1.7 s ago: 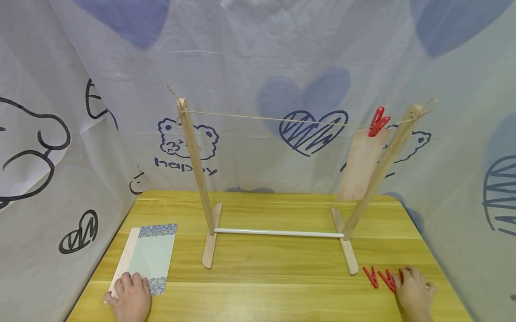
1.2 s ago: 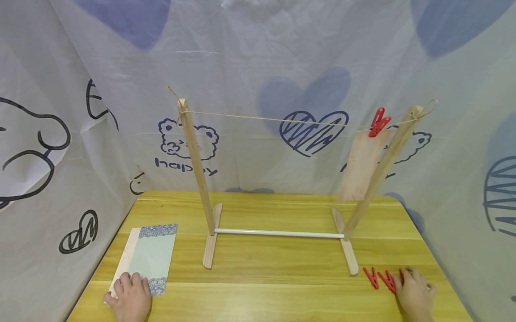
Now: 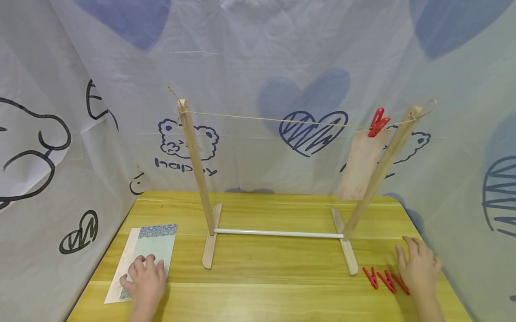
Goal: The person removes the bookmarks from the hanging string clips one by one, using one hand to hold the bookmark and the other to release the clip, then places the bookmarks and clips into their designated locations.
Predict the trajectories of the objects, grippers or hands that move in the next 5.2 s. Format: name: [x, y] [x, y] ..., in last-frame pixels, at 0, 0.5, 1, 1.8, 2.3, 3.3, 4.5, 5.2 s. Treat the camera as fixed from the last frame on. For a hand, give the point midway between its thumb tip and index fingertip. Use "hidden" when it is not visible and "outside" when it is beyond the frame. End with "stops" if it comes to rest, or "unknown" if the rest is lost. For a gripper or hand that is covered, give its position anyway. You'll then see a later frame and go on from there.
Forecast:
left hand: [161, 255] [173, 247] [186, 236] [212, 222] [230, 215] [269, 206] [302, 196] [316, 192]
right hand: [391, 237] [392, 225] [393, 214] [398, 199] [403, 186] [412, 164] [409, 141] [398, 131]

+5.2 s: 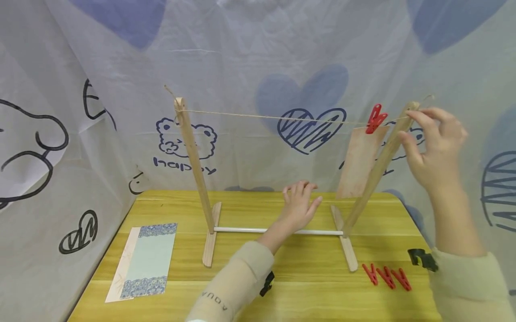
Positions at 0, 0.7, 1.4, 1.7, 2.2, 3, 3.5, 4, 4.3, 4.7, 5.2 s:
red plastic clothespin: [375, 120] [375, 120] [375, 120] [374, 119] [374, 120] [376, 122] [376, 121] [378, 119] [379, 116] [382, 114] [388, 114]
left hand: [314, 190] [325, 190] unknown
right hand: [395, 127] [384, 119] [373, 114] [371, 110] [370, 110] [372, 113] [371, 115] [372, 113] [372, 112] [376, 108] [383, 108]

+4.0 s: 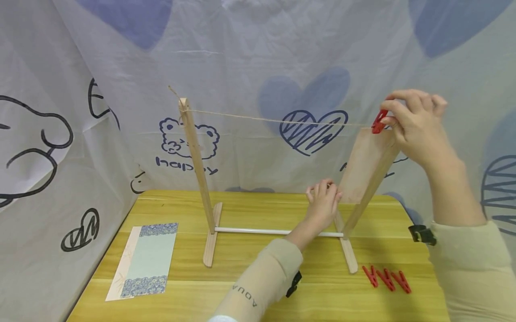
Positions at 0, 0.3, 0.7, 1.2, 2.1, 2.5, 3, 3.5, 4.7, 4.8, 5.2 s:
pale pink paper bookmark: [364, 165] [363, 165] [361, 165] [356, 167] [343, 171] [336, 171] [330, 174] [323, 176] [302, 183] [301, 183] [296, 186]
red plastic clothespin: [380, 122] [381, 119] [384, 117] [389, 117] [398, 125] [398, 133] [400, 141] [399, 147] [397, 160] [397, 161] [397, 167]
left hand: [334, 192] [332, 192] [330, 191] [325, 192] [315, 194] [308, 195] [303, 198] [298, 200] [282, 206] [281, 207] [276, 208]
right hand: [374, 116] [374, 115] [378, 111] [384, 111] [395, 120] [394, 129] [396, 138] [395, 145] [392, 159] [392, 160] [394, 165]

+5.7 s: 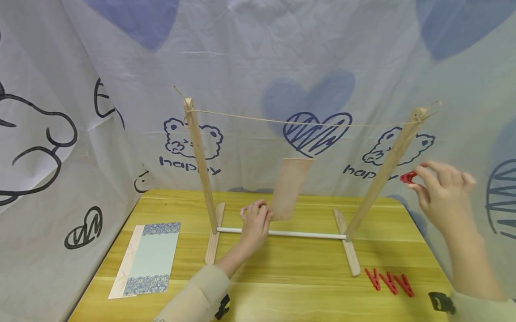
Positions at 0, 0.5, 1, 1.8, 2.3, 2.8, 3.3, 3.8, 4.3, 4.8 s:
pale pink paper bookmark: [289, 189] [279, 190] [268, 191] [258, 199] [245, 204] [232, 205] [221, 208] [209, 213] [197, 218] [184, 226]
red plastic clothespin: [408, 178] [412, 185] [413, 192] [414, 204] [416, 213] [416, 225] [415, 231] [414, 238] [414, 243] [413, 248]
left hand: [269, 211] [260, 212] [252, 215] [242, 221] [230, 226] [221, 228] [211, 233] [200, 238] [191, 242] [182, 250]
right hand: [402, 176] [403, 183] [405, 190] [403, 199] [403, 209] [403, 219] [402, 225] [401, 232] [401, 235] [399, 240]

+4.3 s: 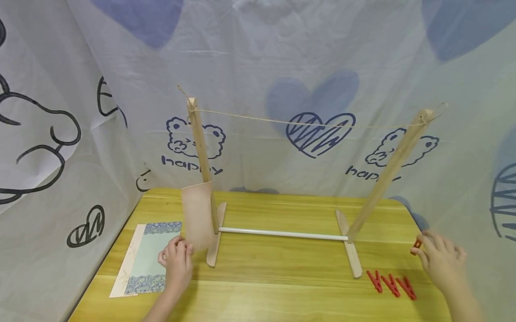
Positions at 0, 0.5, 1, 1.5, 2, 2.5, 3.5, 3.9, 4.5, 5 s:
pale pink paper bookmark: [199, 217] [186, 226] [179, 230] [174, 236] [169, 238] [169, 242] [168, 247] [168, 250] [169, 250] [172, 252]
red plastic clothespin: [417, 245] [416, 250] [413, 257] [411, 265] [410, 271] [414, 277] [424, 287] [426, 287] [426, 281] [424, 280]
left hand: [192, 242] [183, 249] [176, 255] [169, 259] [165, 261] [164, 264] [161, 268] stops
right hand: [404, 237] [402, 242] [399, 248] [397, 256] [396, 262] [400, 266] [409, 270] stops

